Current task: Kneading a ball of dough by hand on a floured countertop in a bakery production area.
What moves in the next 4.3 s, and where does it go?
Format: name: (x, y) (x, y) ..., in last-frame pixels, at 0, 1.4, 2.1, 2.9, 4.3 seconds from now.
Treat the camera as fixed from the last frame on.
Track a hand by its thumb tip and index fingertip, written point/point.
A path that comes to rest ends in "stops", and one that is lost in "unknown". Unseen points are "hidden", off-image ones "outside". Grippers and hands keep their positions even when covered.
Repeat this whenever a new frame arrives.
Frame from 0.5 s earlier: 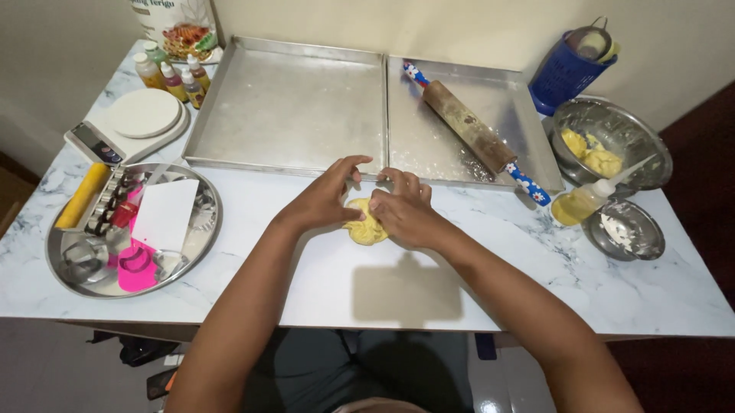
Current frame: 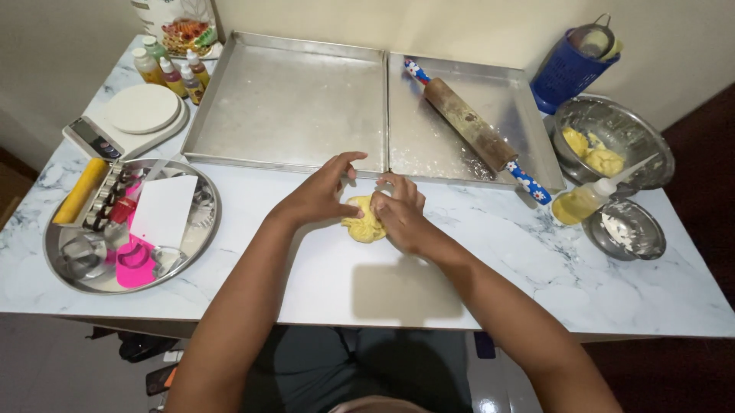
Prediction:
yellow dough ball: (364, 220) (360, 221) (368, 219) (370, 223) (401, 205)
left hand: (360, 221)/(367, 157) (355, 198)/(349, 148) (355, 191)/(353, 189) (356, 187)/(351, 180) (353, 186)/(349, 174)
right hand: (377, 203)/(374, 215) (371, 216)/(375, 223) (385, 197)/(382, 193) (371, 239)/(361, 190) (403, 209)/(404, 188)

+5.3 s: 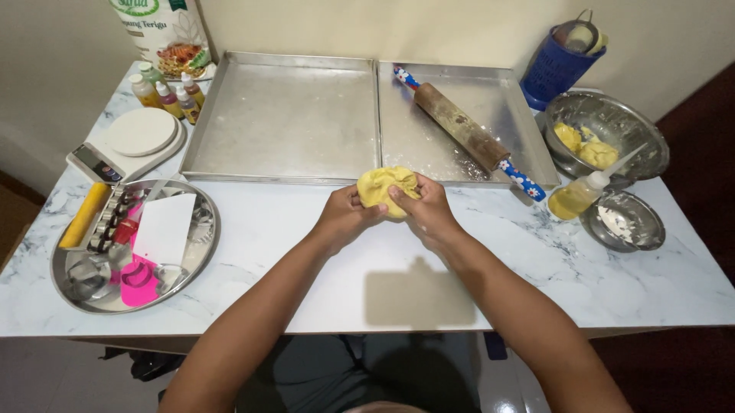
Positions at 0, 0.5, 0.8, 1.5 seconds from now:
yellow dough ball: (387, 190) (382, 191) (378, 195) (380, 208)
left hand: (386, 208)/(383, 193) (373, 199)/(375, 182) (377, 193)/(378, 185) (372, 214)/(376, 200)
right hand: (391, 189)/(389, 179) (396, 198)/(391, 179) (392, 203)/(390, 188) (394, 208)/(392, 196)

